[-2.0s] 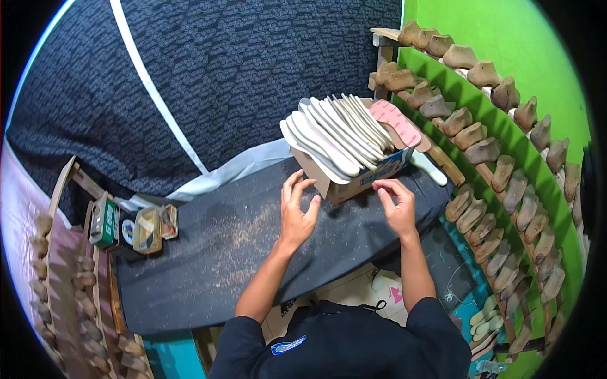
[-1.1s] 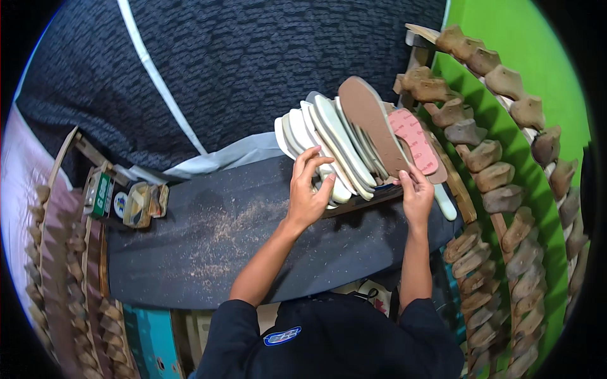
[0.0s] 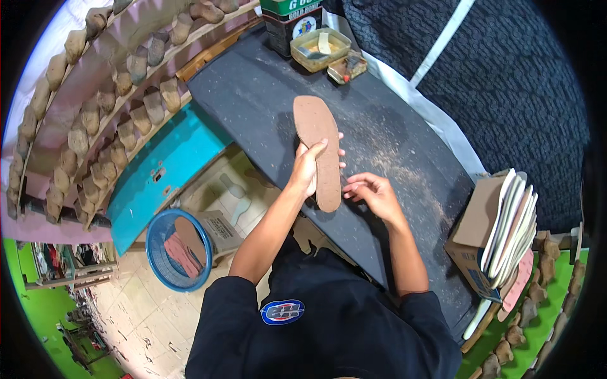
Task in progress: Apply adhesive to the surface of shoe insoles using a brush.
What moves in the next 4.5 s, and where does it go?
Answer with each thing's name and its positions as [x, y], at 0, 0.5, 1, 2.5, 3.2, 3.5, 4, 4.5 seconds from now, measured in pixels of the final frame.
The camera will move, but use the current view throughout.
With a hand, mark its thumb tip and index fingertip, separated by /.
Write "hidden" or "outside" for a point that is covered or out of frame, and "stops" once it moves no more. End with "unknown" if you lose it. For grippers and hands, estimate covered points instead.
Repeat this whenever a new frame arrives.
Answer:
brown insole with white backing: [321, 151] [303, 112] [308, 99] [312, 98] [310, 97] [311, 97] [301, 86] [294, 64]
glue brush with red-tipped handle: [348, 67] [348, 67] [354, 63] [380, 64] [356, 55] [332, 53] [305, 70] [293, 100]
left hand: [326, 139]/[330, 128] [309, 103]/[316, 100] [314, 93]/[325, 93] [301, 75]/[331, 89] [300, 72]/[327, 87] [303, 76]/[328, 90] [291, 63]/[317, 72] [273, 40]/[310, 48]
right hand: [354, 184]/[349, 181] [359, 102]/[360, 77] [360, 80]/[356, 69] [390, 73]/[393, 68] [368, 69]/[369, 63] [340, 71]/[339, 62] [311, 97]/[306, 83] [298, 124]/[293, 111]

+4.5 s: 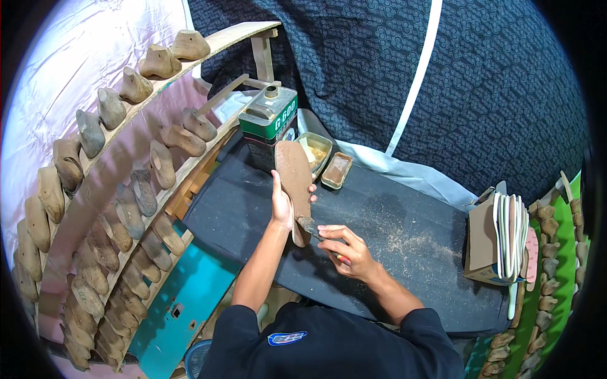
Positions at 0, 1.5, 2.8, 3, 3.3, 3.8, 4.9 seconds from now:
brown insole with white backing: [297, 190] [307, 203] [308, 195] [306, 189] [316, 199] [322, 206] [317, 198]
glue brush with red-tipped handle: [321, 236] [333, 239] [340, 247] [335, 251] [373, 208] [347, 197] [343, 224]
left hand: [270, 170]/[305, 168] [282, 183]/[316, 183] [283, 175]/[317, 173] [278, 168]/[312, 163] [297, 177]/[326, 178] [310, 182]/[334, 184] [300, 173]/[329, 179]
right hand: [327, 251]/[323, 245] [336, 254]/[334, 249] [341, 256]/[340, 251] [340, 260]/[338, 254] [379, 220]/[378, 213] [347, 214]/[345, 207] [340, 241]/[340, 236]

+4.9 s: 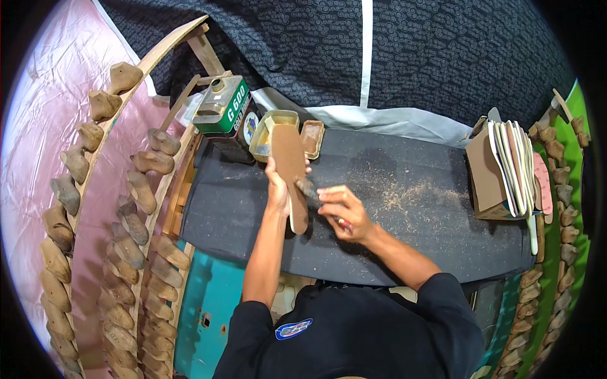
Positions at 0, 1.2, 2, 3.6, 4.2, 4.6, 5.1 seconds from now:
brown insole with white backing: [291, 176] [281, 202] [252, 258] [268, 372] [276, 370] stops
glue brush with red-tipped handle: [319, 199] [311, 133] [312, 141] stops
left hand: [265, 156]/[299, 153] [256, 187]/[285, 174] [226, 256]/[239, 225] [280, 371]/[280, 370] [286, 365]/[286, 364] [286, 370]/[271, 369] [285, 370]/[273, 367]
right hand: [325, 215]/[322, 210] [317, 147]/[312, 138] [270, 243]/[261, 226] [282, 370]/[274, 362] [286, 365]/[276, 359] [287, 365]/[279, 358] [295, 370]/[286, 364]

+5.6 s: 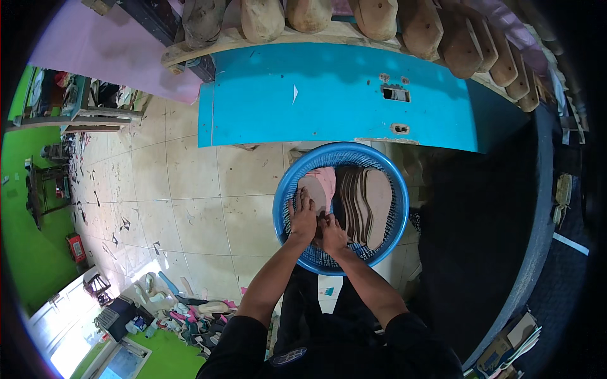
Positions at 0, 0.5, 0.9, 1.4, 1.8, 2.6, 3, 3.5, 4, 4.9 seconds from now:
brown insole with white backing: [314, 209] [316, 207] [348, 228] hidden hidden hidden hidden hidden hidden hidden
brown insole with white backing: hidden hidden hidden hidden hidden hidden hidden [514, 354] [518, 361] [551, 253]
left hand: [313, 214]/[308, 198] [319, 220]/[314, 202] [371, 233]/[377, 218] [494, 316]/[501, 312] [497, 346]/[502, 345] [510, 357]/[512, 358] [510, 355]/[512, 355] [508, 355]/[510, 354] [517, 361]/[525, 353] [551, 259]/[555, 245]
right hand: [319, 238]/[322, 222] [328, 238]/[329, 226] [380, 259]/[380, 248] [455, 329]/[458, 325] [461, 359]/[463, 357] [499, 368]/[500, 370] [506, 358]/[504, 357] [501, 361]/[501, 358] [497, 374]/[501, 366] [534, 277]/[534, 273]

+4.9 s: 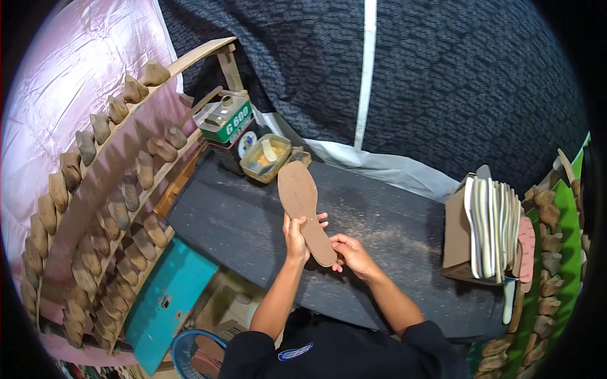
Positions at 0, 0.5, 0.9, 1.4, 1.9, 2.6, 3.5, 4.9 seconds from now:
glue brush with red-tipped handle: [298, 155] [298, 155] [297, 160] [302, 150] [304, 160] [302, 154] [278, 169] [290, 275]
brown insole with white backing: [304, 210] [265, 196] [263, 200] [270, 198] [269, 200] [272, 191] [272, 196] [276, 208]
left hand: [304, 217]/[300, 199] [259, 199]/[262, 184] [258, 204]/[266, 191] [265, 201]/[272, 187] [263, 204]/[270, 185] [255, 177]/[283, 176] [260, 183]/[284, 180] [250, 186]/[288, 182]
right hand: [333, 242]/[324, 244] [306, 201]/[303, 184] [308, 188]/[295, 175] [311, 161]/[308, 154] [309, 167]/[305, 160] [313, 157]/[319, 150] [283, 182]/[281, 174] [296, 281]/[291, 278]

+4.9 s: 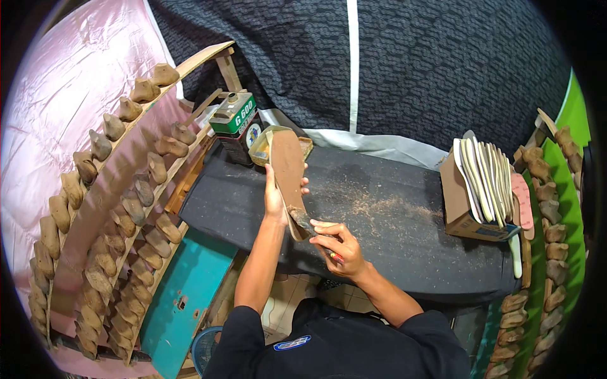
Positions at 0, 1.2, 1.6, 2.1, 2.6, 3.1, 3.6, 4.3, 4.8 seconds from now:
glue brush with red-tipped handle: [313, 233] [371, 202] [340, 236] [368, 218] [380, 197] [379, 204] [347, 241] [381, 245] [406, 204]
brown insole with white backing: [289, 183] [342, 208] [315, 190] [325, 204] [343, 215] [350, 217] [329, 199] [338, 186] [345, 204]
left hand: [265, 165]/[297, 159] [328, 188]/[349, 195] [294, 171]/[326, 171] [303, 186]/[333, 191] [329, 196]/[350, 207] [336, 198]/[358, 209] [309, 185]/[338, 184] [304, 176]/[340, 171] [327, 191]/[351, 192]
right hand: [317, 245]/[313, 239] [374, 218]/[374, 212] [342, 247]/[341, 241] [374, 230]/[370, 224] [381, 211]/[379, 204] [376, 219]/[376, 212] [350, 254]/[346, 248] [383, 247]/[380, 243] [410, 212]/[408, 204]

